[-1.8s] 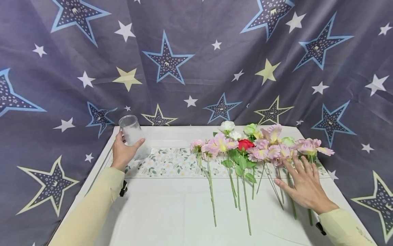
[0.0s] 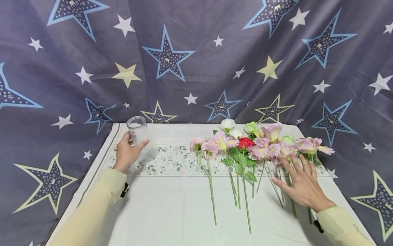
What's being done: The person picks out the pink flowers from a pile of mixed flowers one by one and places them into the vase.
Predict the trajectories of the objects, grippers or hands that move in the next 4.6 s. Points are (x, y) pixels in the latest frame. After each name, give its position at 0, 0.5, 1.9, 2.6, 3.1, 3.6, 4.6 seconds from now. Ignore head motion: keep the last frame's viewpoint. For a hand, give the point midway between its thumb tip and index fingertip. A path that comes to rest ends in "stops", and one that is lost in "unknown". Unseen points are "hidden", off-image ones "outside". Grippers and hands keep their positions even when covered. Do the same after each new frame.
clear glass vase: (142, 139) (151, 141) (171, 149) stops
left hand: (136, 135) (146, 138) (166, 145) (162, 149) (160, 159) (167, 169) (180, 179)
right hand: (271, 166) (271, 166) (268, 167) (261, 165) (257, 166) (246, 167) (219, 180)

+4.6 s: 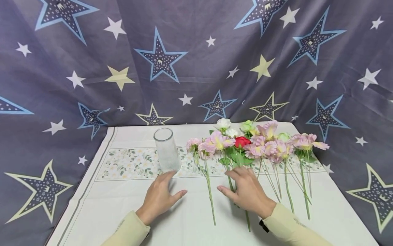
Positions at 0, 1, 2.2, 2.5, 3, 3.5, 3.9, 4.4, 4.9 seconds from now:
pink peony stem with two blooms and a bud: (205, 165) (205, 165) (203, 163) (202, 161) (203, 152) (206, 141) (207, 139) (209, 140) (210, 140)
left hand: (177, 180) (181, 181) (181, 180) (182, 179) (184, 176) (194, 169) (203, 163) (210, 163) (212, 164)
right hand: (216, 180) (208, 199) (209, 195) (207, 194) (206, 188) (207, 184) stops

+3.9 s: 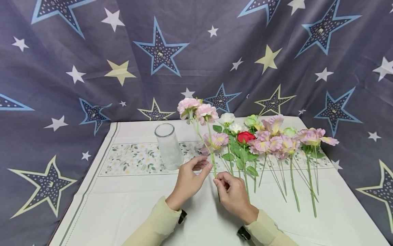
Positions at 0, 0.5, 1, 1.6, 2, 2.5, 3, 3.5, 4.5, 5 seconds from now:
pink peony stem with two blooms and a bud: (209, 135) (211, 136) (213, 136) (209, 135) (206, 131) (198, 125) (185, 117) (172, 107) (144, 80) (136, 70)
left hand: (205, 160) (212, 160) (214, 161) (210, 158) (206, 155) (197, 147) (187, 140) (177, 132) (155, 109) (149, 98)
right hand: (210, 180) (212, 182) (212, 182) (218, 173) (222, 168) (226, 164) (227, 164) (226, 168) stops

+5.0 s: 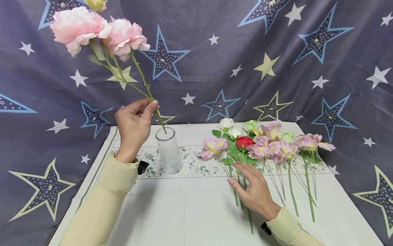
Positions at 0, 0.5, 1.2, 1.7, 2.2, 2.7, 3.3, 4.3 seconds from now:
pink peony stem with two blooms and a bud: (141, 74) (153, 91) (161, 105) (166, 123) stops
left hand: (152, 102) (158, 113) (161, 125) (160, 130) (158, 133) (159, 139) (174, 152) (192, 166)

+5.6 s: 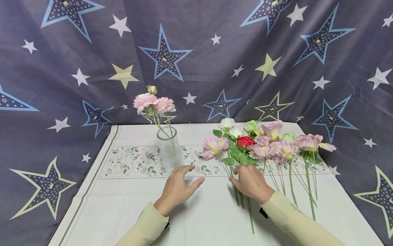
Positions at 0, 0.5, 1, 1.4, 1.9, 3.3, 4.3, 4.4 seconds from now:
pink and yellow iris flower: (217, 149) (217, 149) (217, 150) (217, 149) (214, 147) (210, 143) (207, 146) (207, 146)
left hand: (195, 172) (195, 172) (194, 173) (194, 173) (195, 173) (202, 171) (211, 168) (211, 168)
right hand: (226, 176) (228, 179) (228, 177) (229, 176) (229, 175) (219, 180) (214, 186) (214, 186)

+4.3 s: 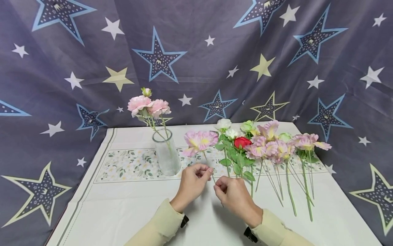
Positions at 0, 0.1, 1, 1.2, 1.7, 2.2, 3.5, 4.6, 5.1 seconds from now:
pink and yellow iris flower: (203, 148) (202, 148) (203, 147) (201, 147) (195, 141) (186, 135) (153, 110) (143, 108) (153, 115)
left hand: (208, 170) (207, 169) (206, 168) (204, 166) (197, 160) (190, 154) (161, 127) (148, 119) (154, 129)
right hand: (210, 187) (210, 188) (207, 186) (207, 184) (213, 175) (220, 168) (225, 165) stops

